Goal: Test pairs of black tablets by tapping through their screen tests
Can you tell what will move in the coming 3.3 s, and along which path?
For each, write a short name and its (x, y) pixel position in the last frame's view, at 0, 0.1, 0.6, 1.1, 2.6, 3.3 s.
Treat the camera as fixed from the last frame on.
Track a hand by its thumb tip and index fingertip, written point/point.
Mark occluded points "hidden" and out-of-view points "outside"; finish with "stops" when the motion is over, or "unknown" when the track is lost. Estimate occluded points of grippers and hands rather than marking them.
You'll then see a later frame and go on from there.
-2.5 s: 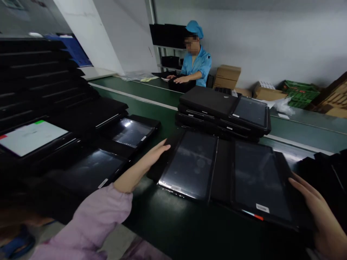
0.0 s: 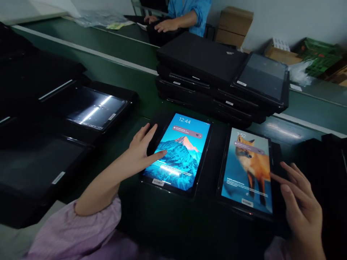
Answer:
left hand: (168, 149)/(155, 125) (170, 147)/(155, 124) (153, 143)/(156, 131) (169, 161)/(167, 135) (165, 169)/(163, 133) (163, 170)/(163, 134)
right hand: (280, 182)/(269, 176) (275, 188)/(263, 183) (273, 185)/(271, 170) (274, 189)/(267, 180) unknown

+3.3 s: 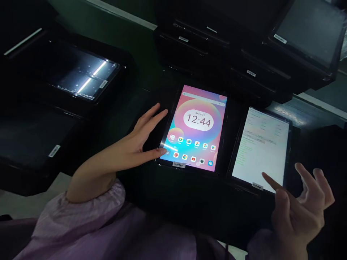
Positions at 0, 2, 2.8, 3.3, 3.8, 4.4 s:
left hand: (169, 149)/(167, 109) (167, 128)/(168, 104) (157, 102)/(160, 93) (156, 103)/(160, 96) stops
right hand: (272, 187)/(264, 177) (286, 163)/(277, 158) (297, 148)/(280, 148) (295, 148)/(279, 148) (262, 152)/(252, 156) (295, 148)/(283, 149)

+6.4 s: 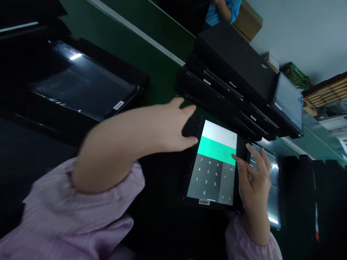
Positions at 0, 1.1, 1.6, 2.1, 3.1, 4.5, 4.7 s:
left hand: (193, 135)/(191, 105) (206, 154)/(204, 118) (206, 135)/(202, 117) (203, 119)/(198, 97) (200, 124)/(201, 107) (204, 125)/(204, 110) (204, 124)/(205, 110)
right hand: (237, 162)/(228, 158) (234, 163)/(226, 157) (248, 164)/(235, 157) (272, 169)/(259, 161) (256, 184)/(245, 174) (281, 170)/(272, 161) (283, 172)/(270, 167)

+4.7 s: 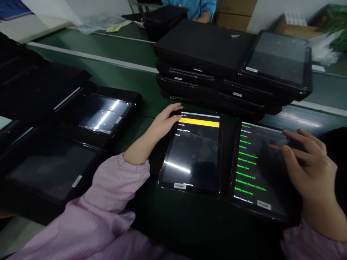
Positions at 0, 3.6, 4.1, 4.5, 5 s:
black tray holding two tablets: (79, 137) (228, 156) stops
left hand: (180, 117)/(183, 104) (151, 122)/(153, 111) (228, 114)/(223, 111) (227, 113)/(225, 110) (194, 104)/(196, 88)
right hand: (284, 146)/(272, 145) (325, 173)/(320, 169) (300, 156)/(299, 140) (293, 145)/(295, 132) (306, 151)/(298, 142)

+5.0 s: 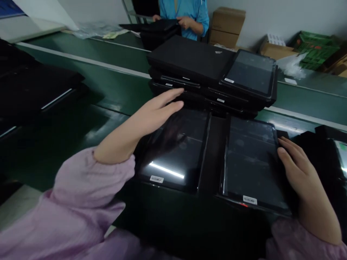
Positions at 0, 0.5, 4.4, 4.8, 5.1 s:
left hand: (182, 104)/(185, 91) (163, 131)/(162, 112) (150, 164)/(148, 134) (149, 143)/(149, 126) (151, 135)/(153, 124)
right hand: (280, 147)/(276, 141) (282, 155)/(274, 147) unknown

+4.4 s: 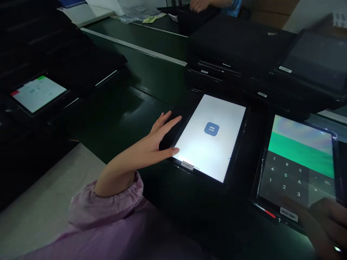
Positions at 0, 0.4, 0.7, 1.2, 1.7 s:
left hand: (184, 147)/(181, 116) (185, 125)/(183, 108) (188, 117)/(189, 107) (186, 119)/(188, 108) (187, 120)/(191, 111)

